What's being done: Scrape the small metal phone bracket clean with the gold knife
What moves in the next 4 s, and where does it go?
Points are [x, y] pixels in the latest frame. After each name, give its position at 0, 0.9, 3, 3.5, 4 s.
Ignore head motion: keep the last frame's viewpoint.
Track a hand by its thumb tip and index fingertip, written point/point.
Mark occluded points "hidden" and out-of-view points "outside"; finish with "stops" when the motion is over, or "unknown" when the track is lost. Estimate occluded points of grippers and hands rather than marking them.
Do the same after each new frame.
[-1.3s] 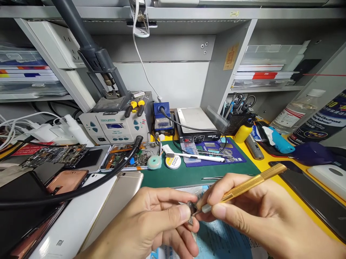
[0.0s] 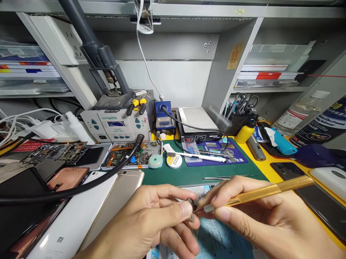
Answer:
gold craft knife: [257, 194] [260, 195] [288, 201] [288, 181] [288, 164]
small metal phone bracket: [192, 208] [192, 207] hidden hidden [174, 181]
right hand: [213, 208]/[212, 215] [211, 209]/[212, 216] [220, 200]/[229, 200] unknown

